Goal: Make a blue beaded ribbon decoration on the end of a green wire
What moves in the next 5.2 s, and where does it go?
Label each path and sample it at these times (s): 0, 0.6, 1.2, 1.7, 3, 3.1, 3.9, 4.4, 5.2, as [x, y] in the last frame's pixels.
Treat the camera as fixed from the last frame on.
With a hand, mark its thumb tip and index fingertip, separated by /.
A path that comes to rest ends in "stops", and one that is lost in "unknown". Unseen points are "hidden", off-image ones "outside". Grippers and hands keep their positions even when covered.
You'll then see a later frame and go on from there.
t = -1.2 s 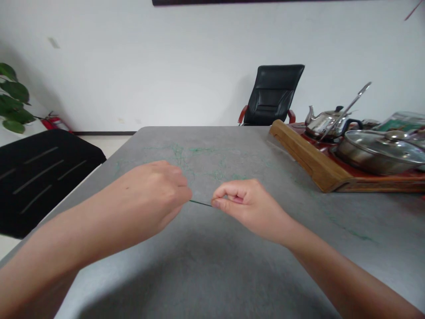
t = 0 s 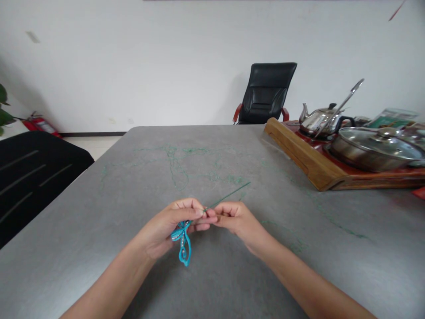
blue beaded flower on green wire stem: [183, 234] [178, 228] [171, 222] [164, 248] [167, 234] [166, 241] [199, 219] [171, 231] [165, 255]
thin green thread: [215, 217] [285, 233] [202, 213] [205, 224] [205, 220] [207, 220] [205, 227] [205, 222] [210, 227]
left hand: [207, 212]/[203, 216] [199, 204]/[196, 211] [190, 198]/[189, 205] [194, 237]/[196, 243] [190, 212]/[188, 223] [193, 222]/[194, 228] [192, 222]/[192, 231] [191, 208]/[185, 220] [196, 240]/[199, 247]
right hand: [210, 218]/[214, 224] [283, 220]/[286, 199] [205, 210]/[209, 222] [206, 216]/[212, 220] [207, 220]/[211, 229] [207, 218]/[212, 227] [209, 226]/[211, 237] [209, 222]/[210, 233] [210, 221]/[215, 229]

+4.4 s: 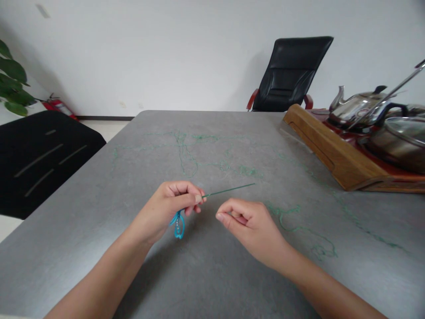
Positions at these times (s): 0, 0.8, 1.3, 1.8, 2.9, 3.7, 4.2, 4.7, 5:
blue beaded flower on green wire stem: [179, 220] [173, 243] [180, 226] [180, 233] [182, 225] [177, 243] [181, 228] [180, 233] [176, 246]
thin green thread: [215, 213] [220, 219] [216, 212] [217, 215] [219, 212] [219, 221] [218, 214] [218, 213] [220, 229]
left hand: [202, 197]/[195, 209] [205, 231]/[209, 239] [205, 203]/[201, 213] [207, 218]/[206, 224] [206, 203]/[200, 215] [207, 230]/[209, 237] [208, 207]/[204, 215] [207, 216]/[206, 222] [205, 238]/[212, 243]
right hand: [220, 214]/[221, 225] [221, 213]/[226, 222] [223, 218]/[223, 227] [220, 213]/[223, 222] [225, 215]/[225, 225] [222, 219]/[227, 229] [223, 215]/[225, 226] [220, 214]/[224, 221] [219, 223]/[225, 229]

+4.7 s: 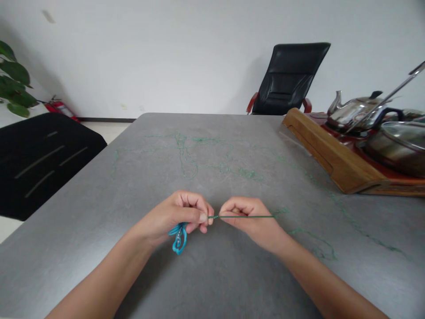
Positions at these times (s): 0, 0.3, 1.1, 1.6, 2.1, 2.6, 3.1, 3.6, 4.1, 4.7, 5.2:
blue beaded flower on green wire stem: [180, 235] [176, 248] [185, 229] [185, 227] [189, 226] [189, 227] [190, 229] [186, 224] [176, 244] [176, 220] [179, 230]
thin green thread: [218, 215] [220, 232] [217, 212] [217, 207] [217, 202] [217, 202] [218, 204] [219, 207] [221, 220] [215, 213] [219, 215]
left hand: [207, 218]/[206, 224] [205, 241]/[212, 245] [209, 207]/[201, 218] [208, 204]/[208, 208] [210, 203]/[209, 209] [211, 200]/[203, 212] [212, 203]/[207, 213] [208, 201]/[204, 210] [209, 238]/[211, 241] [200, 200]/[192, 210] [203, 217]/[205, 220]
right hand: [220, 216]/[224, 224] [219, 225]/[225, 232] [225, 214]/[224, 224] [229, 215]/[220, 217] [226, 213]/[217, 213] [229, 212]/[220, 212] [227, 213]/[219, 215] [226, 209]/[219, 216] [223, 206]/[226, 218] [224, 221]/[224, 233] [221, 214]/[224, 224]

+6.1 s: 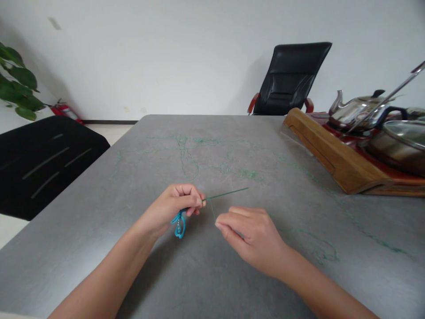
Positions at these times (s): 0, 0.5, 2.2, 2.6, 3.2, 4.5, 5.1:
blue beaded flower on green wire stem: [180, 222] [179, 232] [182, 225] [192, 234] [190, 226] [212, 221] [246, 226]
thin green thread: [213, 213] [217, 213] [325, 246] stops
left hand: [204, 202]/[196, 211] [205, 220]/[206, 223] [209, 204]/[206, 208] [220, 206]/[216, 215] [215, 203]/[213, 210] [217, 207]/[215, 203] [231, 208]/[232, 206]
right hand: [223, 224]/[223, 236] [220, 210]/[224, 221] unknown

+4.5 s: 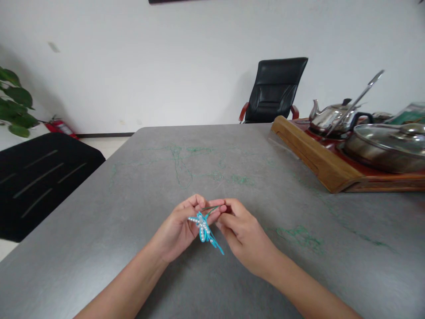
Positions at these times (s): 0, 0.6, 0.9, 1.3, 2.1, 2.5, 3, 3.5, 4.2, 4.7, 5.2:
blue beaded flower on green wire stem: [204, 227] [235, 229] [244, 214] [243, 210] [222, 183] [223, 185] [233, 201] [227, 209] [216, 216] [208, 219] [209, 220]
thin green thread: [299, 237] [299, 237] [299, 237] [205, 251] [215, 221] [222, 229] [219, 228] [221, 231] [218, 231] stops
left hand: [207, 213]/[205, 209] [221, 213]/[222, 211] [216, 224]/[223, 230] [215, 230]/[218, 238] [203, 203]/[208, 204] [201, 203]/[207, 207] [206, 216]/[213, 223] [205, 218]/[211, 228] [205, 218]/[210, 228] [207, 218]/[207, 230] [208, 219]/[209, 230]
right hand: [221, 222]/[214, 231] [204, 244]/[209, 261] [203, 248]/[208, 266] [205, 256]/[209, 275] [225, 234]/[237, 253] [229, 230]/[233, 241] [228, 204]/[221, 207] [230, 213]/[226, 217] [217, 216]/[216, 219] [218, 212]/[214, 223] [219, 212]/[215, 224]

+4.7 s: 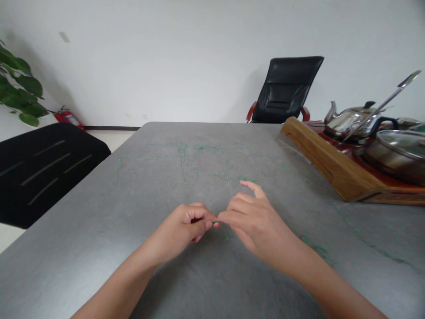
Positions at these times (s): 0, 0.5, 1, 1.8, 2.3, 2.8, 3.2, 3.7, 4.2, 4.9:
blue beaded flower on green wire stem: [216, 222] [217, 223] [217, 224] [217, 223] [217, 222] [241, 188] [241, 189] [240, 191] [237, 188] [225, 190]
thin green thread: [226, 236] [225, 235] [224, 236] [226, 236] [225, 237] [225, 236] [224, 236] [225, 236] [223, 233] [212, 217]
left hand: [215, 221]/[215, 233] [217, 222]/[217, 233] [214, 223]/[217, 236] [215, 222]/[215, 233] [213, 220]/[219, 232] [211, 220]/[217, 232] [212, 221]/[216, 232] [213, 221]/[213, 233] [211, 222]/[216, 228] [206, 211]/[214, 213]
right hand: [227, 215]/[222, 226] [229, 216]/[224, 228] [229, 217]/[225, 229] [226, 217]/[224, 228] [223, 217]/[222, 225] [223, 214]/[221, 222] [219, 219]/[219, 223] [223, 215]/[218, 225] [222, 215]/[217, 220] [219, 221]/[213, 226]

